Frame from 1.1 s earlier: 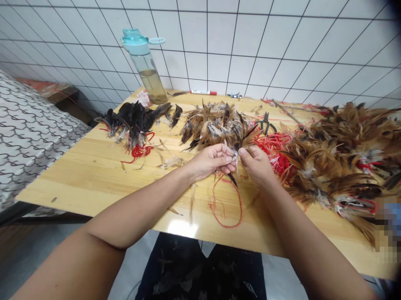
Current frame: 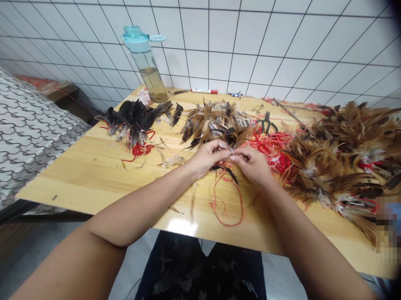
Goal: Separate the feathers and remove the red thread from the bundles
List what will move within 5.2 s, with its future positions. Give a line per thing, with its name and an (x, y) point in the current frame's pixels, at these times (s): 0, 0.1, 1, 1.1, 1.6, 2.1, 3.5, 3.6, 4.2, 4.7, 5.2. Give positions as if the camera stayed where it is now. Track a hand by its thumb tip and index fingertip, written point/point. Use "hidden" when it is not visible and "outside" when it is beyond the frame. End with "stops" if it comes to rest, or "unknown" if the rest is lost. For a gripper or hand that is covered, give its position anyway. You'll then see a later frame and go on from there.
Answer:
dark brown feather bundle: (234, 140) (235, 140) (236, 139) (236, 139) (237, 140) (244, 135) hidden hidden hidden hidden hidden
single black feather: (230, 172) (230, 172) (230, 172) (230, 172) (230, 172) (230, 172) (230, 172) (230, 172) (217, 153) (222, 150) (222, 150)
left hand: (234, 152)/(227, 152) (235, 154)/(228, 154) (233, 151)/(224, 154) (231, 151)/(223, 154) (231, 152)/(225, 154) (226, 145)/(225, 147) (226, 159)/(227, 160) (228, 168)/(231, 169) (210, 149)/(211, 152) (209, 147)/(212, 146) (217, 152)/(216, 153)
right hand: (230, 156)/(230, 156) (230, 157)/(229, 160) (235, 161)/(231, 166) (236, 160)/(232, 166) (228, 157)/(233, 164) (239, 151)/(244, 160) (270, 171)/(273, 167) (251, 166)/(251, 160) (228, 152)/(227, 152) (230, 153)/(228, 160) (229, 151)/(227, 159)

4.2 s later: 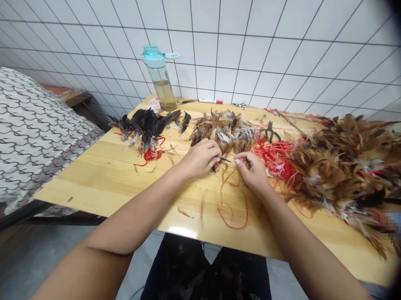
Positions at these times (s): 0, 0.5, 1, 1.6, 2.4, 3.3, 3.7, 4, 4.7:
left hand: (219, 156)/(219, 159) (219, 154)/(221, 154) (225, 159)/(225, 160) (215, 147)/(218, 146) (240, 137)/(233, 139) (219, 138)/(223, 138) (237, 146)/(229, 149) (246, 156)/(239, 154) (246, 160)/(240, 155)
right hand: (236, 160)/(235, 159) (238, 160)/(235, 167) (237, 158)/(235, 166) (244, 161)/(242, 160) (243, 157)/(241, 157) (243, 155)/(237, 157) (244, 155)/(237, 156) (240, 157)/(236, 162) (239, 161)/(235, 165)

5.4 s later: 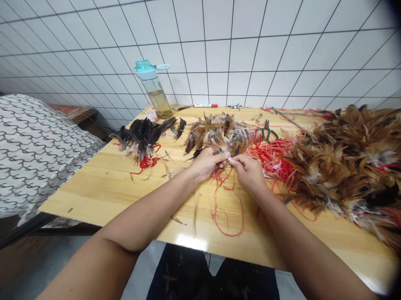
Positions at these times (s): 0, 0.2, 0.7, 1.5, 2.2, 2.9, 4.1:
bunch of light brown feathers: (231, 153) (230, 153) (234, 154) (242, 150) (235, 154) (240, 146) (239, 149)
left hand: (235, 154)/(227, 158) (233, 153)/(226, 158) (233, 160)/(231, 157) (224, 143)/(223, 144) (235, 160)/(225, 158) (235, 159)/(231, 158) (224, 149)/(225, 150)
right hand: (232, 161)/(229, 164) (231, 161)/(227, 163) (232, 165)/(230, 171) (240, 154)/(235, 158) (233, 160)/(231, 167) (236, 156)/(236, 161) (235, 158)/(233, 164)

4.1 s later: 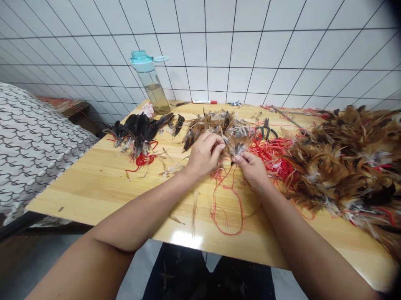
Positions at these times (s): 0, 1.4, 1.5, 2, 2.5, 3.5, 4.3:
left hand: (224, 147)/(225, 148) (230, 152)/(230, 152) (221, 144)/(223, 144) (213, 139)/(216, 141) (232, 153)/(229, 150) (223, 134)/(223, 137) (224, 143)/(224, 141)
right hand: (235, 157)/(233, 162) (230, 159)/(229, 164) (232, 158)/(231, 162) (234, 156)/(234, 160) (233, 156)/(232, 160) (241, 151)/(238, 157) (237, 154)/(234, 159)

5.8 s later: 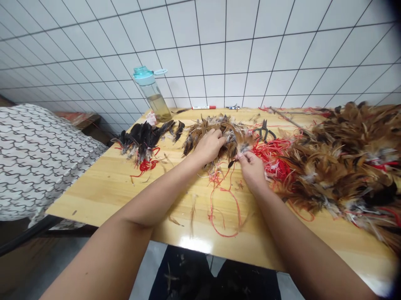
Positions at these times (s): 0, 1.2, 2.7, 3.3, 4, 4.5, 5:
bunch of light brown feathers: (242, 144) (228, 151) hidden (243, 143) (236, 150) (222, 158) (241, 142)
left hand: (222, 143)/(223, 145) (228, 162)/(221, 157) (205, 147)/(205, 149) (222, 160)/(225, 160) (220, 161)/(221, 164) (221, 160)/(220, 162) (226, 163)/(226, 164)
right hand: (238, 153)/(236, 159) (225, 163)/(226, 169) unknown

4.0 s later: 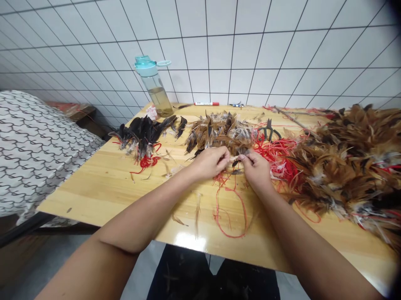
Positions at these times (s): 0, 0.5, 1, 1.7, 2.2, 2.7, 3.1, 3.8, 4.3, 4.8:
bunch of light brown feathers: (243, 149) (228, 156) (248, 140) (232, 151) (236, 148) (245, 142) (241, 145) (234, 148) (234, 147) (237, 145)
left hand: (227, 160)/(227, 162) (228, 159)/(226, 161) (233, 162)/(233, 163) (227, 159)/(227, 161) (227, 152)/(229, 149) (224, 155)/(220, 154) (224, 155)/(223, 157) (226, 157)/(224, 159) (222, 150)/(225, 148) (226, 159)/(227, 154)
right hand: (240, 155)/(240, 163) (234, 161)/(233, 166) (247, 149)/(243, 158) (236, 160)/(236, 167) (234, 159)/(234, 165) (241, 153)/(239, 159) (239, 155)/(237, 160) (233, 161)/(237, 168) (233, 158)/(235, 165) unknown

